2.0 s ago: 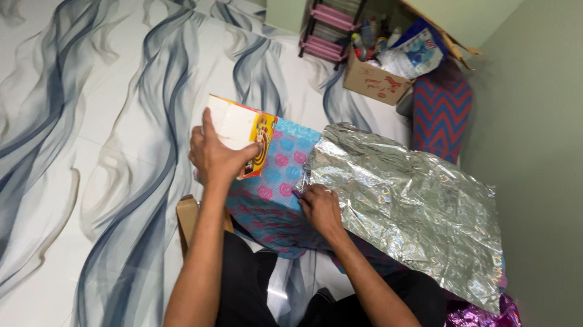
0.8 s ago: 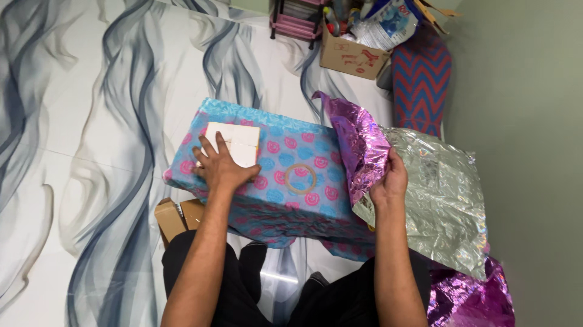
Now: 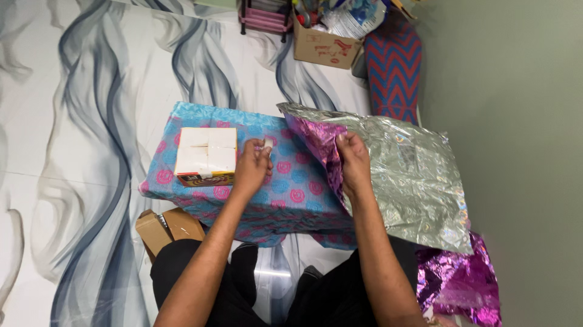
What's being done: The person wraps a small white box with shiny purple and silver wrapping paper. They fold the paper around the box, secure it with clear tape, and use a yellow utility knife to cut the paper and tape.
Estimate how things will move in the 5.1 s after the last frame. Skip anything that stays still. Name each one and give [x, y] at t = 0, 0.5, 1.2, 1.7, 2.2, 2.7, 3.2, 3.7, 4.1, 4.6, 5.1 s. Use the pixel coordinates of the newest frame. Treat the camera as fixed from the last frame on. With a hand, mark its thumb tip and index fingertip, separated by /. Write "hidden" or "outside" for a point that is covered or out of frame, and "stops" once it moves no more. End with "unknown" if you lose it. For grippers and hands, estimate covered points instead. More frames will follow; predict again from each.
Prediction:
purple and silver wrapping paper sheet: [387, 174] [373, 167] [348, 162] [353, 172] [345, 173] [346, 174] [338, 172] [341, 172] [347, 174] stops
roll of clear tape: [266, 148] [278, 159] hidden hidden hidden [250, 114] [220, 124] stops
yellow and white utility knife: hidden hidden hidden [366, 174] [348, 162] [347, 164] [345, 164] [335, 163] [403, 176] [350, 162] [433, 168]
left hand: [272, 150]/[263, 135] [277, 132]/[281, 131] [239, 152]/[241, 158] [249, 173]/[243, 182] [201, 172]/[210, 172] [256, 135]/[269, 106] [231, 123]/[230, 119] [325, 173]/[323, 150] [313, 180]/[291, 148] [336, 177]/[331, 151] [316, 184]/[301, 144]
right hand: [339, 138]/[337, 137] [308, 175]/[310, 174] [335, 213]/[339, 201] [357, 183]/[352, 186] [344, 157]/[335, 156] [342, 156]/[334, 155] [338, 158]/[332, 158] [330, 155]/[322, 152] [415, 161]/[408, 158] [350, 151]/[341, 147] [438, 154]/[436, 152]

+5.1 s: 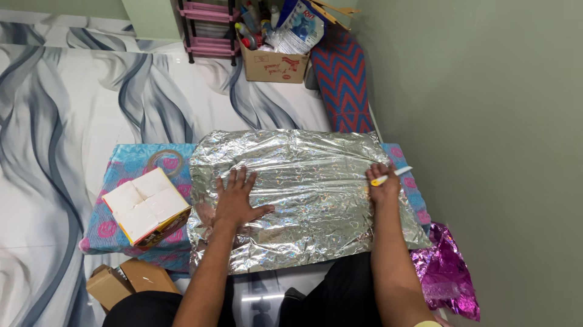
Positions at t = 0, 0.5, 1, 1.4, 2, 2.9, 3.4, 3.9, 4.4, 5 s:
small white box with yellow sides: [148, 207] [148, 207] [148, 207] [148, 207] [146, 205] [266, 171] [301, 174] [297, 173] [299, 172] [302, 159]
yellow and white utility knife: [390, 176] [366, 176] [383, 169] [387, 185] stops
left hand: [274, 210]/[255, 171] [273, 215]/[258, 176] [260, 220]/[248, 180] [196, 180]/[180, 161] [107, 187]/[116, 184] [254, 200]/[237, 184] [281, 205]/[274, 182] [278, 205]/[271, 184] [274, 200]/[271, 189] [285, 277]/[290, 230]
right hand: [392, 161]/[391, 160] [367, 170]/[372, 167] [380, 179]/[392, 170] [292, 171]/[301, 153] [177, 224]/[182, 191] [284, 162]/[289, 143] [313, 167]/[317, 151] [308, 186]/[320, 154] [310, 204]/[320, 167] [336, 276]/[328, 223]

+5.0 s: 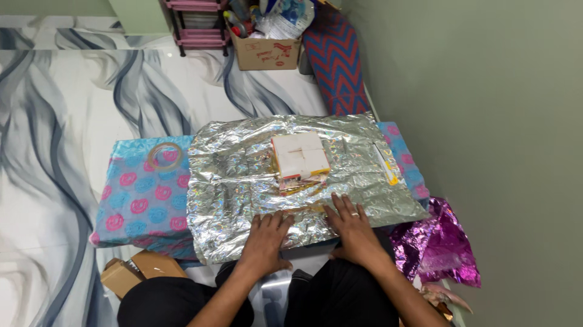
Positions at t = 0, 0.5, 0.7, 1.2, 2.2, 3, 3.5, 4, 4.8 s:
small white box with yellow sides: [301, 157] [301, 157] [301, 157] [301, 157] [301, 157] [301, 157] [294, 142] [293, 142] [294, 147]
purple and silver wrapping paper sheet: [296, 186] [291, 167] [290, 159] [286, 154] [289, 153] [289, 154] stops
left hand: [287, 260]/[290, 215] [255, 187]/[261, 182] [251, 164]/[249, 162] [221, 163]/[219, 158] [303, 181]/[302, 165] [292, 156]/[290, 142] [287, 158]/[277, 143] [284, 154]/[277, 145] [275, 139]/[262, 115]
right hand: [337, 256]/[326, 207] [356, 174]/[351, 167] [340, 149]/[344, 143] [348, 150]/[349, 146] [311, 158]/[307, 149] [307, 146]/[309, 132] [307, 146]/[307, 137] [310, 146]/[308, 142] [318, 135]/[315, 134]

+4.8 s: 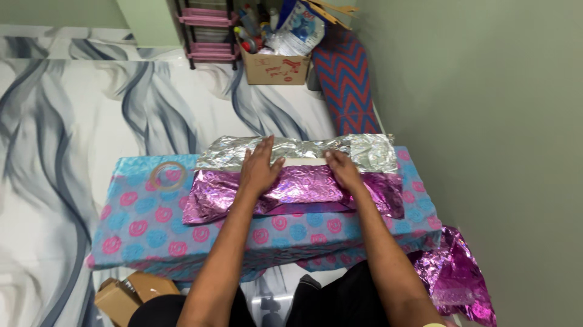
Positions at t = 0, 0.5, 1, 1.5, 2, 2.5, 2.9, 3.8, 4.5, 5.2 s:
roll of clear tape: [169, 176] [169, 176] [165, 178] [226, 156] [279, 196] [279, 193] [273, 192] [273, 199] [272, 199] [287, 234]
left hand: [284, 158]/[271, 133] [94, 195]/[83, 190] [57, 208]/[52, 204] [211, 197]/[212, 183] [293, 224]/[286, 212] [291, 222]/[287, 207] [285, 220]/[285, 203] [286, 220]/[282, 202] [284, 218]/[279, 196] [287, 246]/[290, 239]
right hand: [328, 154]/[326, 152] [185, 196]/[184, 182] [164, 191]/[171, 188] [242, 179]/[240, 169] [317, 203]/[311, 190] [310, 209]/[304, 195] [301, 208]/[301, 199] [293, 219]/[295, 213] [293, 224]/[291, 210] [297, 231]/[286, 223]

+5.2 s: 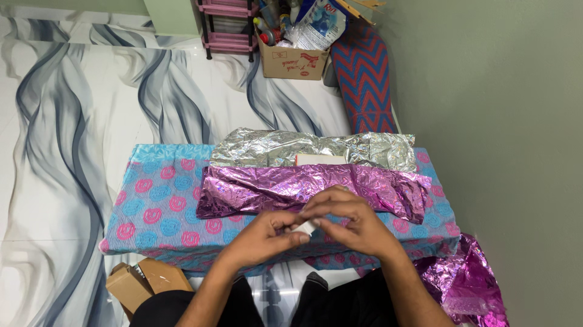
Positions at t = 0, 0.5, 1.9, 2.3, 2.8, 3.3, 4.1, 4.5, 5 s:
roll of clear tape: [305, 228] [309, 254] [308, 247] [310, 256] [311, 255] [307, 245] [313, 246] [314, 262] [317, 285]
left hand: [305, 239]/[307, 233] [299, 256]/[300, 260] [306, 228]/[309, 216] [308, 237]/[312, 208] [306, 238]/[319, 212] [305, 232]/[318, 211] [308, 232]/[321, 213] [304, 247]/[320, 236] [311, 269]/[327, 263]
right hand: [317, 225]/[306, 217] [309, 251]/[299, 245] [324, 225]/[319, 216] [317, 223]/[313, 208] [349, 174]/[348, 163] [384, 160]/[386, 158] [358, 177]/[358, 175] [379, 210]/[373, 205] [405, 184]/[417, 181]

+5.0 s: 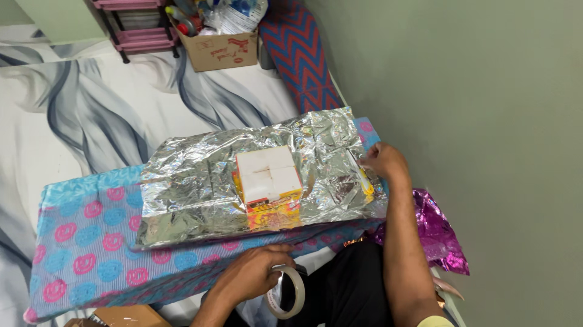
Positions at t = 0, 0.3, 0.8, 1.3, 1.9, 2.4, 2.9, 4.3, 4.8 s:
purple and silver wrapping paper sheet: [260, 184] [260, 184] [260, 194] [259, 192] [263, 179] [270, 178] [262, 180] stops
roll of clear tape: [285, 291] [287, 284] [286, 272] [282, 269] [274, 237] [265, 212] [248, 212] [262, 217] [242, 202]
yellow and white utility knife: [362, 180] [369, 185] [340, 147] [294, 176] [286, 149] [282, 146] [282, 139] [267, 155] [269, 156]
left hand: [276, 276]/[291, 266] [278, 269]/[292, 260] [272, 260]/[286, 248] [268, 258]/[281, 245] [262, 231]/[268, 217] [257, 211]/[259, 198] [234, 214]/[233, 203] [248, 214]/[250, 204] [235, 200]/[238, 186]
right hand: [360, 164]/[371, 159] [363, 182]/[371, 172] [332, 169]/[337, 158] [296, 191]/[295, 179] [285, 159]/[287, 148] [283, 152]/[284, 146] [286, 148]/[285, 138] [264, 172]/[267, 164] [265, 171]/[263, 157]

